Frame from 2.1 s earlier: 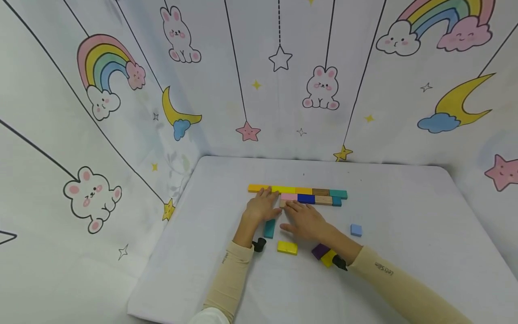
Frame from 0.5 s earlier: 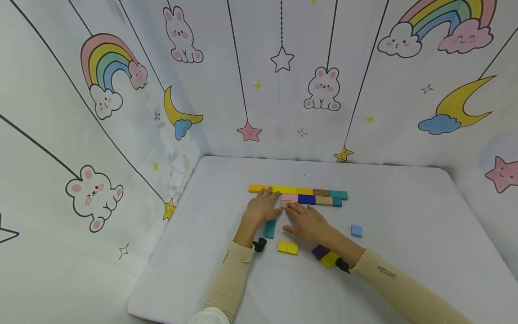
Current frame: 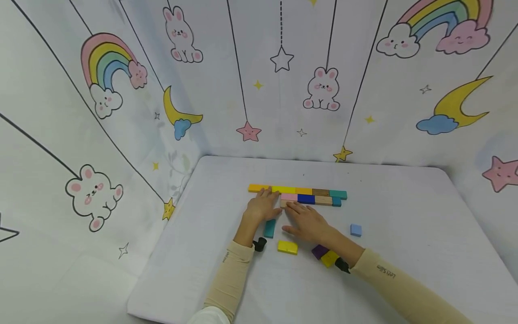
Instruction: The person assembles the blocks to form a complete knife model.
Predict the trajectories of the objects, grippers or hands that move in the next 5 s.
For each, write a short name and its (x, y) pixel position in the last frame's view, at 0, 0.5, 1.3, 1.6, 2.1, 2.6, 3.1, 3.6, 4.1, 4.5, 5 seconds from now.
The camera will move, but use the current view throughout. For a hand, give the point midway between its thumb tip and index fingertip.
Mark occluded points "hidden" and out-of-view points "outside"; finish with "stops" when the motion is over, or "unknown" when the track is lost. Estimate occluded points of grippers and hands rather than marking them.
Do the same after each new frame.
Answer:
yellow rectangular block: (287, 247) (287, 247) (287, 247) (287, 247) (288, 247) (294, 246) (302, 237) (306, 228) (307, 219) (306, 213) (306, 208)
right hand: (286, 219) (286, 232) (288, 265) (288, 275) (290, 278) (296, 275) (302, 263) (305, 246) (305, 237) (306, 230) (306, 224)

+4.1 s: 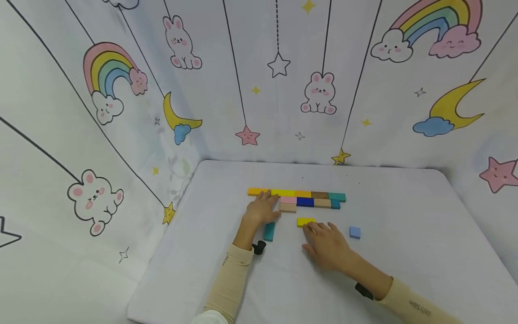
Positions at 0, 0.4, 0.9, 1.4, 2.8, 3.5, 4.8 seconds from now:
yellow rectangular block: (306, 221) (305, 216) (305, 211) stops
right hand: (305, 239) (305, 233) (305, 226) (305, 224) (310, 236) (319, 261) (323, 264)

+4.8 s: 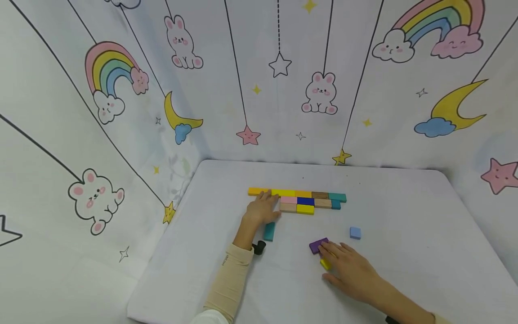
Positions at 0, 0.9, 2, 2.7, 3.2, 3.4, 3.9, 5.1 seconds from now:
purple rectangular block: (319, 245) (320, 235) (324, 221) (324, 214) stops
right hand: (323, 265) (322, 256) (323, 239) (324, 230) (323, 227) (324, 227) (323, 227) (322, 243)

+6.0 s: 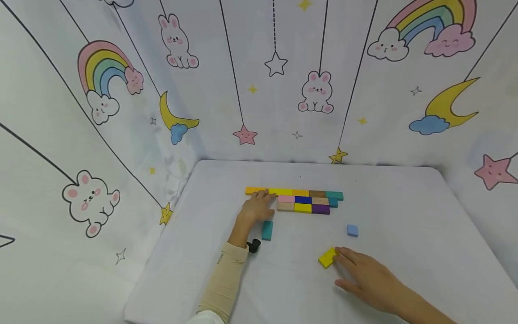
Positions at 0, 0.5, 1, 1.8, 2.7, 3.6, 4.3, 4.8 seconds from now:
yellow rectangular block: (328, 257) (328, 257) (324, 255) (316, 249) (308, 242) (301, 233) (296, 227) (291, 223)
right hand: (337, 272) (336, 281) (329, 281) (321, 273) (310, 264) (301, 257) (296, 250) (292, 245)

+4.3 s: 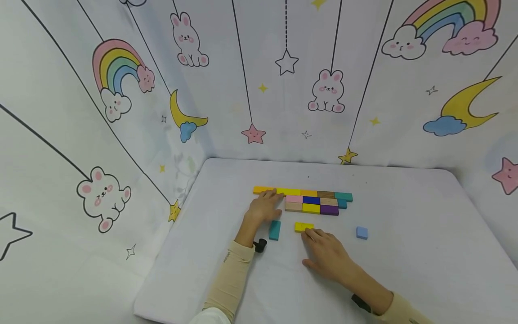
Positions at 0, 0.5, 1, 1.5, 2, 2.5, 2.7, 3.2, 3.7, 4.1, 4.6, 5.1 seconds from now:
yellow rectangular block: (304, 228) (299, 223) (297, 221) (294, 216) stops
teal rectangular block: (274, 230) (274, 230) (274, 230) (274, 230) (274, 230) (274, 230) (274, 230) (274, 230) (274, 231) (280, 232) (289, 234) (297, 234)
right hand: (304, 251) (300, 246) (297, 241) (294, 237) (293, 235) (292, 233) (292, 232) (284, 237) (279, 243) (283, 246) (291, 253) (298, 255)

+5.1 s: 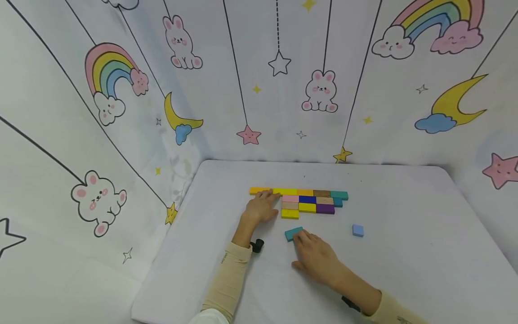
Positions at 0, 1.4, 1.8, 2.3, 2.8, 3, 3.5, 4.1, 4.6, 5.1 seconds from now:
teal rectangular block: (294, 233) (309, 222) (309, 218) stops
right hand: (295, 254) (308, 240) (307, 235) (305, 232) (305, 231) (305, 230) (312, 233) (343, 236) (353, 241) (355, 245)

